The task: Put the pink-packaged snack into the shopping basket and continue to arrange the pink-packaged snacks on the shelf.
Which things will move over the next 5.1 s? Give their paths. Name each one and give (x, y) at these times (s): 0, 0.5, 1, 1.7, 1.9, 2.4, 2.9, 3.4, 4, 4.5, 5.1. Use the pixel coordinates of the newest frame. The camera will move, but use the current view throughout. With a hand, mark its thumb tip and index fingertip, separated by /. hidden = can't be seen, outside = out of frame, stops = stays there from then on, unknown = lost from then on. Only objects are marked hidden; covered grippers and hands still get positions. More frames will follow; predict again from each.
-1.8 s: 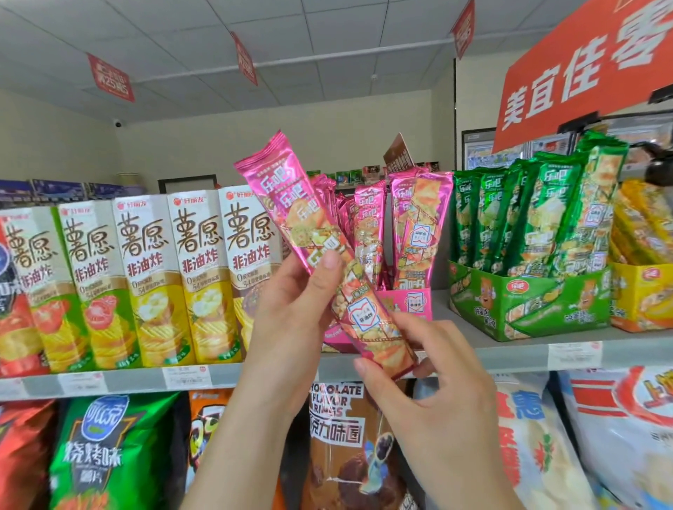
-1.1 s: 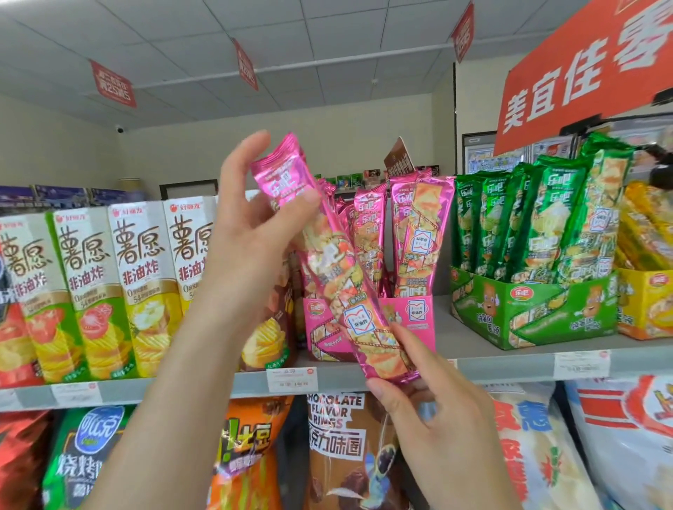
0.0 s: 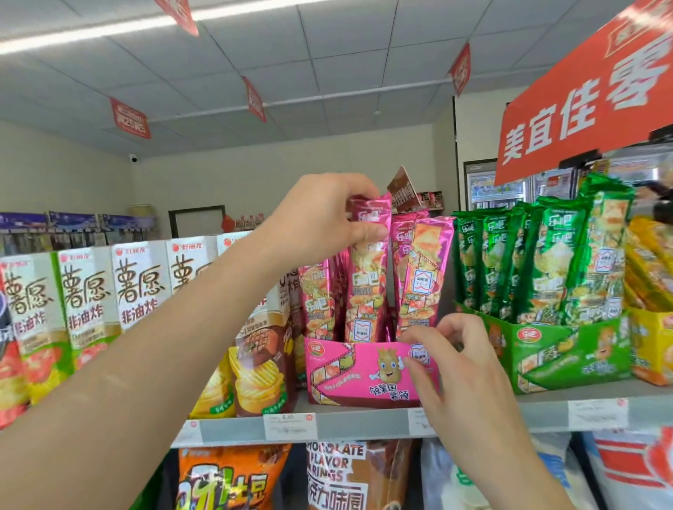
long pink snack pack: (367, 279) (374, 289) (405, 281) (404, 278) (395, 283) (406, 254) (406, 254) hidden hidden hidden hidden
long pink snack pack: (319, 297) (319, 297) (319, 297) (319, 297) (319, 297) (340, 295) (330, 232) (421, 251) (453, 306) (432, 281) (451, 278)
pink cardboard snack display box: (372, 372) (387, 369) (380, 370) (380, 370) (380, 370) (380, 370) (380, 370) (380, 370) (394, 367) (376, 358) (421, 367)
left hand: (391, 233)/(383, 205) (387, 253)/(367, 220) (400, 212)/(407, 230) (366, 228)/(379, 235) (353, 233)/(380, 230) (359, 236)/(338, 236) (311, 137)/(308, 127) (331, 220)/(328, 190) (371, 353)/(361, 320) (437, 357)/(455, 326) (418, 308)/(414, 284)
right hand: (406, 360)/(403, 337) (427, 347)/(430, 333) (374, 251)/(396, 194) (386, 249)/(380, 210) (397, 251)/(372, 213) (373, 299)/(360, 272) (340, 332)/(362, 270) (405, 341)/(405, 304) (461, 357)/(439, 342) (448, 298)/(447, 293) (452, 305)/(459, 297)

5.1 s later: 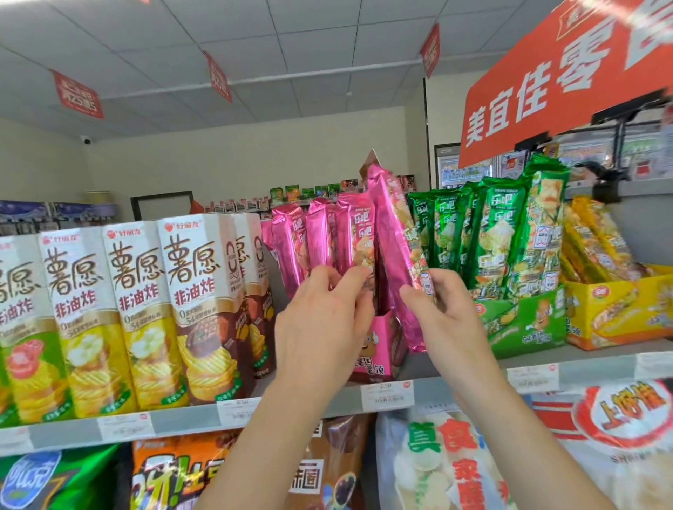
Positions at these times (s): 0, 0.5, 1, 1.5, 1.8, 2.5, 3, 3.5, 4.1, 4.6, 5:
long pink snack pack: (401, 258) (451, 319) (426, 348) (452, 366) (475, 392) (439, 376) (426, 399) (488, 424) (518, 209) (373, 253) (373, 262)
long pink snack pack: hidden hidden hidden hidden hidden hidden hidden hidden (343, 252) (335, 251) (311, 205)
left hand: (369, 288)/(366, 265) (356, 288)/(362, 282) (418, 341)/(437, 330) (461, 331)/(468, 324) (463, 314)/(471, 323) unknown
right hand: (402, 284)/(408, 276) (456, 367)/(473, 326) (476, 402)/(445, 383) (453, 432)/(441, 414) (467, 504)/(451, 412) (474, 499)/(465, 429) (447, 502)/(464, 437) (493, 464)/(473, 386) (474, 252)/(480, 235) (356, 282)/(394, 194) (356, 310)/(371, 240)

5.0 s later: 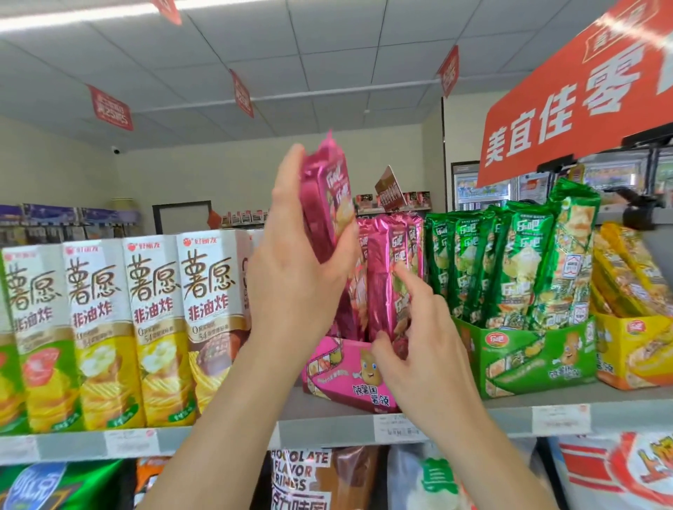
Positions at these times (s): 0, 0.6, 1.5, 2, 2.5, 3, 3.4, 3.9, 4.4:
long pink snack pack: (330, 226) (342, 382) (336, 423) (339, 405) (339, 404) (324, 363) (345, 369) (298, 322) (309, 243)
left hand: (359, 224)/(298, 148) (298, 315)/(278, 272) (292, 318)/(336, 324) (286, 314)/(318, 291) (280, 315)/(320, 315) (281, 255)/(311, 253) (279, 228)/(324, 225) (232, 205)/(255, 216) (280, 140)/(283, 94)
right hand: (371, 334)/(390, 262) (357, 434)/(351, 454) outside/(372, 466) (386, 507)/(376, 433) outside/(377, 442) (379, 490)/(364, 443) (416, 469)/(370, 494) (390, 360)/(380, 400) (355, 258)/(353, 202)

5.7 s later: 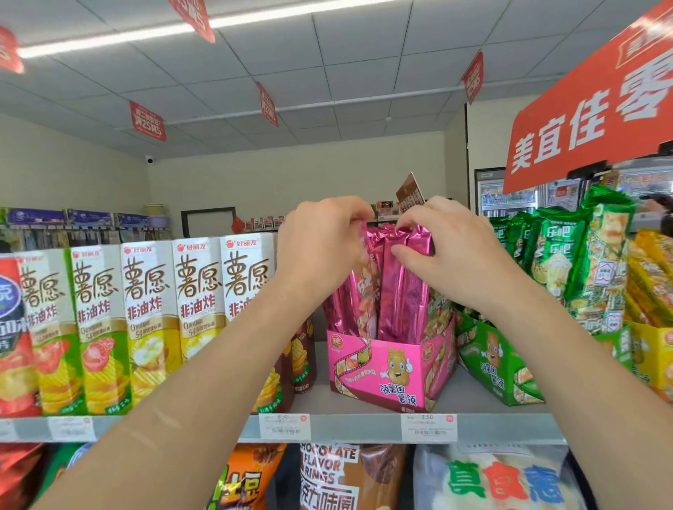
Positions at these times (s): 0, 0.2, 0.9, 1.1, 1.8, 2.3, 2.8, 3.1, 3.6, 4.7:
long pink snack pack: (363, 289) (342, 206) (346, 395) (349, 394) (369, 372) (343, 364) (349, 340) (330, 347) (326, 337) (374, 387)
left hand: (353, 216)/(369, 206) (298, 120)/(326, 108) (292, 278)/(279, 254) (320, 296)/(293, 256) (366, 341)/(339, 296) (316, 325)/(321, 293) (371, 368)/(343, 319) (345, 373)/(353, 332) (392, 369)/(361, 332) (321, 276)/(347, 293)
right hand: (389, 242)/(392, 226) (388, 234)/(392, 223) (387, 445)/(362, 430) (382, 487)/(351, 415) (412, 432)/(394, 456) (416, 504)/(387, 409) (403, 473)/(403, 393) outside/(412, 444) (420, 491)/(444, 466) outside/(423, 463)

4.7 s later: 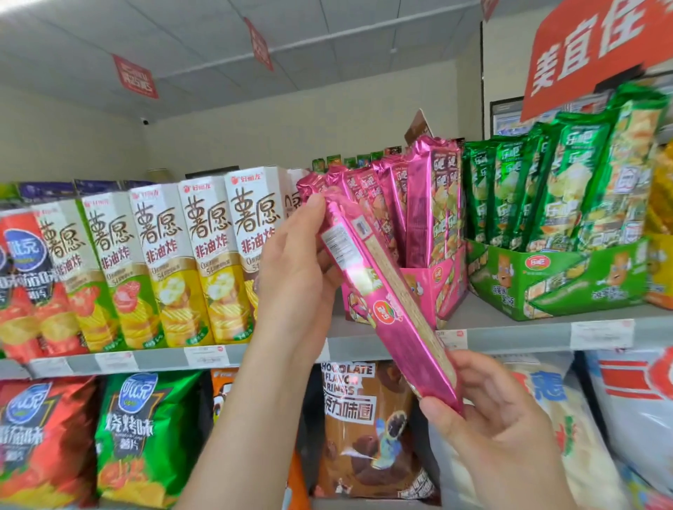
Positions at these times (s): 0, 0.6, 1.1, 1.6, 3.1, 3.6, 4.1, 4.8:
long pink snack pack: (386, 305) (376, 318) (364, 286) (228, 214) (373, 215) (379, 217) (379, 217) hidden
long pink snack pack: hidden hidden hidden hidden (339, 233) (345, 229) (292, 160) (347, 341)
left hand: (327, 198)/(354, 215) (305, 198)/(318, 206) (280, 203)/(280, 190) (223, 181)/(159, 109) (365, 167)/(373, 145) (354, 182)/(332, 175) (262, 85)/(239, 36) (279, 232)/(275, 214)
right hand: (419, 425)/(434, 367) (434, 433)/(432, 379) (430, 382)/(463, 361) (315, 157)/(306, 110) (356, 180)/(369, 148) (376, 172)/(362, 138) (371, 168)/(376, 148) (384, 355)/(348, 344)

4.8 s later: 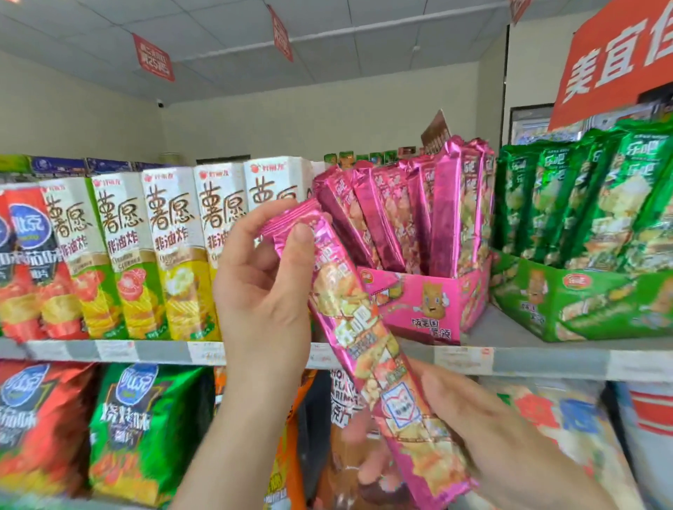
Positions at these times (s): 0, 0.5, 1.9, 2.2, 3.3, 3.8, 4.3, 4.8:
long pink snack pack: (368, 352) (383, 357) (411, 382) (473, 408) (522, 414) (457, 409) (461, 349) (387, 301)
left hand: (304, 228)/(302, 208) (367, 290)/(305, 230) (452, 411)/(431, 350) (520, 434)/(490, 377) (504, 414)/(504, 361) (409, 263)/(454, 283) (418, 249)/(406, 237) (333, 102)/(318, 193)
right hand: (407, 370)/(364, 353) (383, 387)/(359, 371) (464, 507)/outside outside/(523, 460) outside outside outside/(574, 480) (477, 396)/(439, 420)

